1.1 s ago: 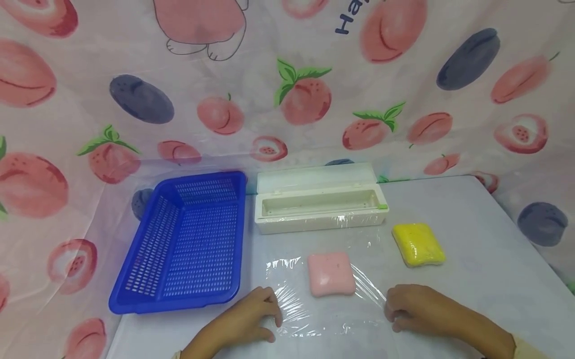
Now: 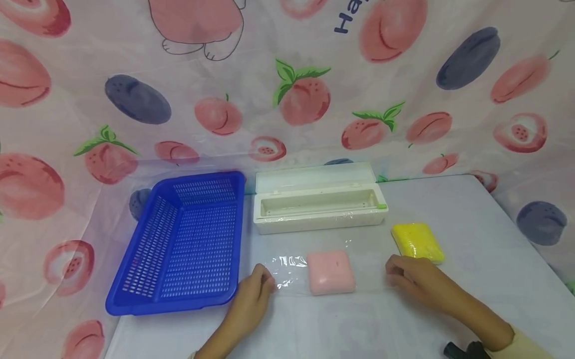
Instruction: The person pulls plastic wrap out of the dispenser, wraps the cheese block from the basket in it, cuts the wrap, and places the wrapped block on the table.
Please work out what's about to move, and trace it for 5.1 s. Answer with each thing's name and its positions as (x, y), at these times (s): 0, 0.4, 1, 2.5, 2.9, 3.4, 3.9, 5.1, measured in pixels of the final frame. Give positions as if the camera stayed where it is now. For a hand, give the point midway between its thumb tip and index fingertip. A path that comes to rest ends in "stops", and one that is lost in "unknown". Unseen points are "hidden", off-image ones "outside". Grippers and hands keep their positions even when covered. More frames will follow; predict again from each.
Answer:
pink cheese block: (330, 272) (330, 272) (330, 272) (329, 271) (328, 272) (329, 266) (329, 242) (327, 234)
clear plastic wrap sheet: (329, 265) (329, 265) (328, 265) (328, 264) (328, 265) (328, 259) (329, 241) (328, 233)
right hand: (388, 279) (383, 276) (390, 270) (340, 285) (339, 277) (339, 261) (334, 237) (338, 225)

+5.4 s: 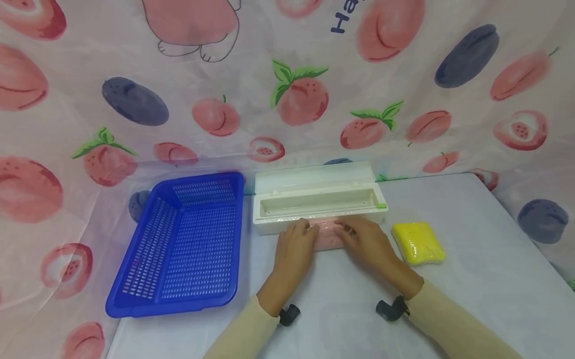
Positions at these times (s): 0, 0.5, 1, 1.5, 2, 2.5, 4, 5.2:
left hand: (316, 232) (320, 232) (357, 203) (379, 206) (368, 202) (362, 204) (298, 209) (265, 214)
right hand: (337, 226) (348, 223) (379, 205) stops

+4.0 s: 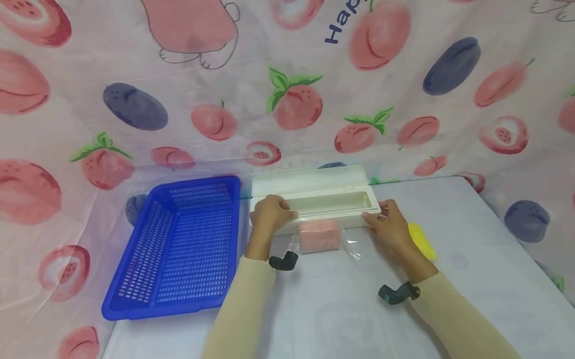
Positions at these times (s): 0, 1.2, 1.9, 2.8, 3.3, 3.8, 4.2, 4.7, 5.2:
pink cheese block: (319, 235) (319, 235) (319, 235) (320, 239) (322, 251) (323, 254) (325, 256) (327, 264) (325, 267)
clear plastic wrap sheet: (320, 237) (320, 237) (320, 237) (320, 241) (320, 251) (323, 255) (326, 256) (325, 267) (326, 271)
left hand: (294, 211) (262, 217) (259, 230) (291, 239) (292, 241) (296, 232) (304, 236) (312, 252) (311, 275)
right hand: (370, 209) (370, 209) (376, 210) (346, 228) (336, 233) (337, 237) (335, 237) (330, 237) (337, 246)

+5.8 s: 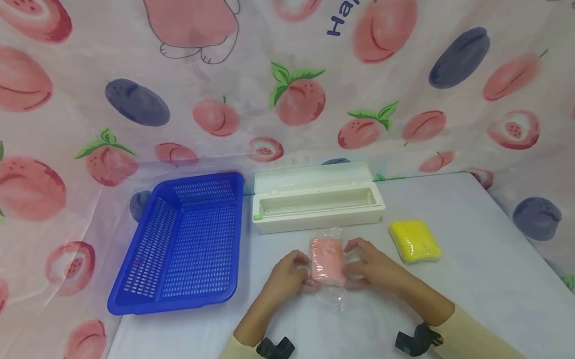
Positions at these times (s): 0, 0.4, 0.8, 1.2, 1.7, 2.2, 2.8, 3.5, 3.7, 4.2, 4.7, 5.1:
left hand: (310, 269) (317, 281) (322, 280) (324, 272) (327, 273) (324, 268) (326, 272) (329, 274) (329, 275) (323, 268) (320, 270) (320, 275)
right hand: (344, 261) (342, 291) (338, 289) (338, 275) (336, 265) (335, 269) (334, 270) (341, 270) (343, 269) (344, 268) (340, 283) (333, 290)

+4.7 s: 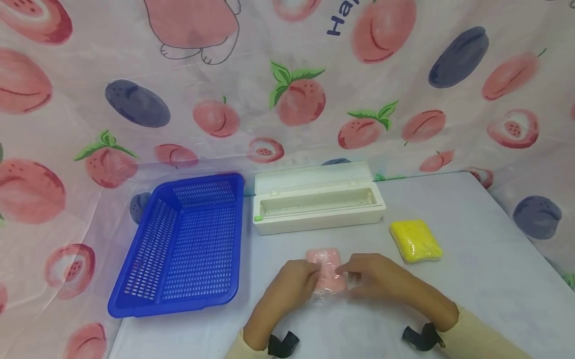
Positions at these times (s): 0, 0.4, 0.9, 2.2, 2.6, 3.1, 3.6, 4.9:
pink cheese block: (326, 271) (324, 270) (326, 273) (327, 276) (332, 282) (333, 284) (339, 271) (370, 246)
clear plastic wrap sheet: (326, 274) (324, 273) (326, 274) (327, 276) (332, 282) (333, 284) (339, 271) (370, 246)
left hand: (321, 271) (322, 276) (325, 283) (325, 282) (327, 283) (325, 269) (331, 260) (362, 245)
right hand: (341, 283) (335, 291) (339, 285) (334, 284) (339, 273) (338, 272) (347, 255) (383, 239)

